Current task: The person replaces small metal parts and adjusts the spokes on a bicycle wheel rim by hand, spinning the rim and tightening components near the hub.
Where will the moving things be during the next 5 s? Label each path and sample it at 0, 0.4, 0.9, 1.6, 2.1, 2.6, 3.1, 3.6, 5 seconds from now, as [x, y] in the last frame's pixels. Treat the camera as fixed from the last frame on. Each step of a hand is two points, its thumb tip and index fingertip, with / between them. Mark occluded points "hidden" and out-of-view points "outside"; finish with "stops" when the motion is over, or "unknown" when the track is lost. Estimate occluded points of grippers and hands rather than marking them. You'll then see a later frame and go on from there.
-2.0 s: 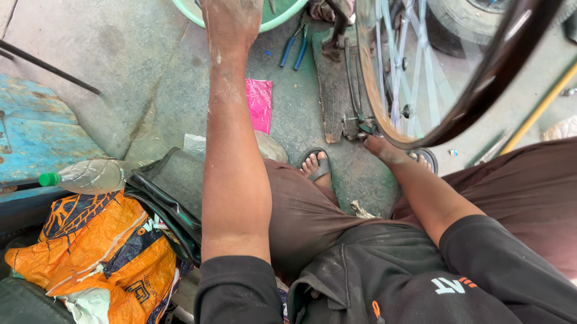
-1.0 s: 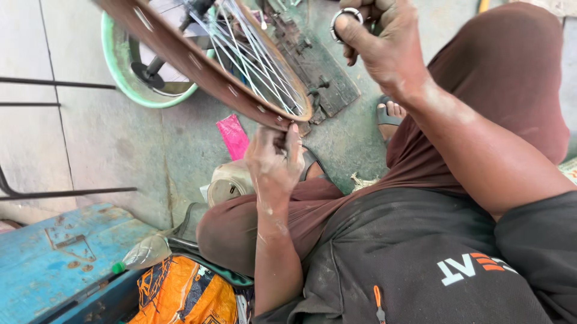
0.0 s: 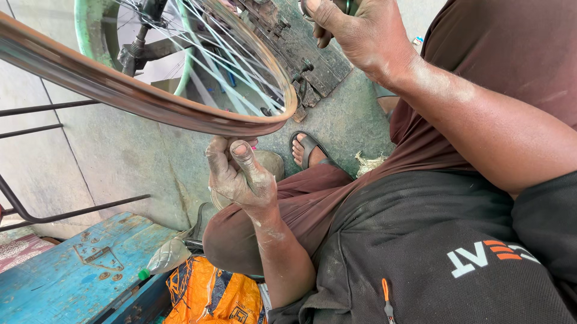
rusty spoked bicycle wheel: [176, 50] [180, 51] [179, 50] [178, 53] [178, 51] [173, 58] [171, 68] [161, 104] [204, 104]
round metal spoke wrench: [313, 6] [314, 8] [315, 9] [314, 14] [317, 12] [310, 10] [296, 17] [279, 82] [283, 96]
left hand: [237, 143]/[232, 128] [244, 142]/[235, 126] [247, 145]/[238, 130] [283, 128]/[276, 123] [259, 138]/[247, 137] [289, 126]/[280, 123] [240, 91]/[228, 77] [240, 100]/[238, 83] [300, 138]/[281, 123]
right hand: [313, 8]/[310, 15] [313, 9]/[312, 14] [313, 12]/[315, 18] [309, 14]/[313, 16] [313, 14]/[315, 16] [311, 14]/[311, 16] outside/[299, 10] [281, 76]/[273, 71] [280, 90]/[280, 87]

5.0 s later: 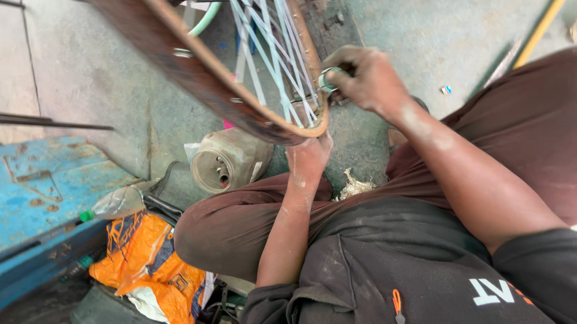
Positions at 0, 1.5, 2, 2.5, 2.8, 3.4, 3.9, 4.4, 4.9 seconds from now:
rusty spoked bicycle wheel: [239, 54] [206, 36] [209, 35] [208, 47] [205, 47] [199, 41] [199, 35] [206, 35] [196, 39]
round metal spoke wrench: [329, 80] [314, 97] [324, 68] [316, 98] [314, 101] [311, 98] [302, 95] [310, 101] [308, 96]
right hand: [330, 73]/[328, 70] [315, 107]/[311, 96] [329, 69]/[322, 64] [316, 98]/[310, 86] [321, 102]/[310, 91] [304, 104]/[316, 92] [294, 97]/[305, 87] [309, 112]/[300, 93] [309, 93]/[306, 86]

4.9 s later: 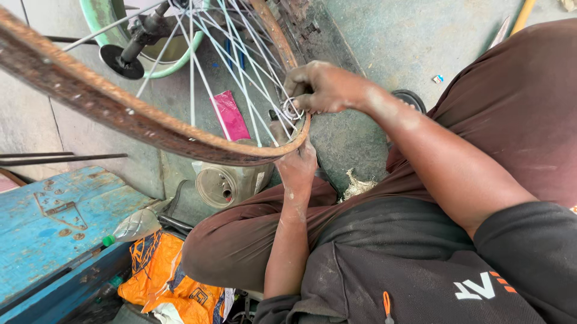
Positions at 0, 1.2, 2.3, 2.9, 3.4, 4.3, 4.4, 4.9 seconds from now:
rusty spoked bicycle wheel: [180, 67] [187, 69] [209, 72] [177, 2] [248, 70] [223, 60] stops
round metal spoke wrench: [293, 108] [296, 110] [326, 32] [322, 28] hidden hidden hidden hidden
left hand: [304, 136]/[292, 122] [308, 137]/[302, 122] [309, 154]/[286, 149] [277, 147]/[273, 145] [285, 140]/[281, 133] [287, 141]/[283, 142] stops
right hand: [294, 105]/[291, 98] [299, 108]/[286, 101] [326, 32]/[323, 27] [322, 29]/[318, 18] unknown

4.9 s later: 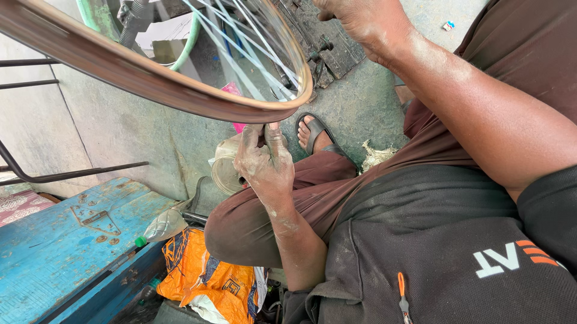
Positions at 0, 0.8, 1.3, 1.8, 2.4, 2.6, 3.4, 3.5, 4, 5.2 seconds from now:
rusty spoked bicycle wheel: [189, 45] [186, 45] [187, 46] [190, 48] [182, 49] [183, 50] [183, 49] [183, 48] [175, 64] [179, 85]
round metal spoke wrench: hidden hidden hidden hidden hidden hidden outside [330, 1] [309, 54] [300, 70]
left hand: [273, 118]/[272, 123] [272, 120]/[270, 121] [273, 119]/[268, 117] [310, 115]/[298, 106] [285, 125]/[263, 115] [277, 114]/[266, 112] [300, 113]/[299, 114] [298, 113]/[296, 110] [305, 117]/[293, 110] [303, 133]/[295, 122]
right hand: [318, 4]/[326, 13] [321, 5]/[322, 9] [321, 2]/[322, 5] [319, 3]/[323, 9] [318, 5]/[319, 4] [316, 5]/[324, 8] [312, 6]/[321, 5] [314, 8]/[322, 6] [301, 49]/[308, 40] [300, 67]/[295, 54]

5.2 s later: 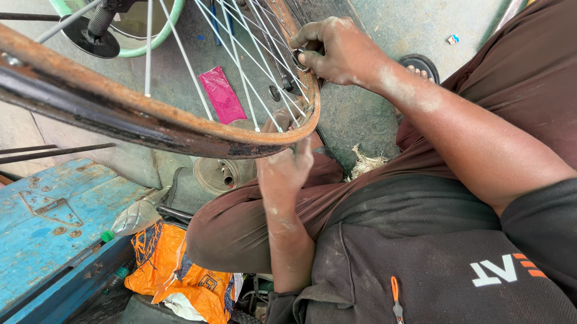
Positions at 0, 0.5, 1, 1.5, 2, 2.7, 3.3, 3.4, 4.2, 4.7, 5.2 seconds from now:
rusty spoked bicycle wheel: [171, 63] [177, 58] [182, 48] [170, 44] [171, 44] [165, 40] [158, 33] [157, 34] [154, 42] [156, 39] [162, 37]
round metal spoke wrench: [301, 59] [300, 56] [303, 58] [299, 58] [300, 57] [299, 59] [295, 35] [298, 49] [291, 67] [293, 67] [295, 55]
left hand: [305, 126]/[298, 114] [285, 57]/[285, 45] [287, 59]/[285, 46] [294, 67]/[285, 55] [303, 64]/[292, 60] [280, 57]/[292, 57] [264, 68]/[276, 67] [267, 67]/[277, 65] [285, 64]/[282, 58] [284, 62]/[275, 54] [294, 78]/[275, 65]
right hand: [302, 56]/[297, 42] [304, 61]/[296, 41] [305, 62]/[299, 43] [300, 55]/[305, 29] [300, 40]/[303, 18] [302, 57]/[303, 42] [304, 28]/[293, 18] [309, 39]/[296, 41] [299, 77]/[296, 62] [298, 67]/[290, 55] [301, 52]/[293, 47]

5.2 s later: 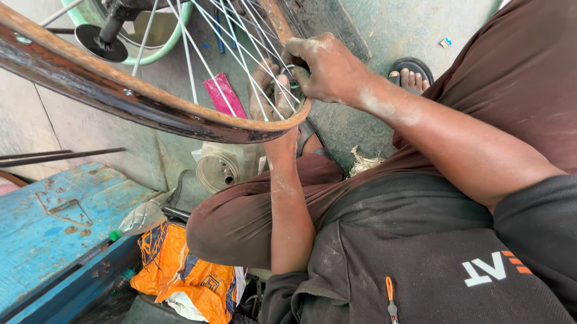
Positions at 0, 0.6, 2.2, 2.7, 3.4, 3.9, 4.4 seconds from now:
rusty spoked bicycle wheel: [167, 54] [170, 57] [225, 36] [224, 31] [193, 20] [204, 21] [211, 22]
round metal spoke wrench: [293, 69] [300, 50] hidden hidden [319, 8] stops
left hand: [291, 92]/[274, 78] [282, 88]/[273, 70] [218, 107]/[202, 97] [189, 127]/[192, 100] [296, 135]/[275, 131] [295, 132]/[255, 106] [303, 139]/[253, 94]
right hand: [299, 66]/[291, 62] [302, 46]/[298, 33] unknown

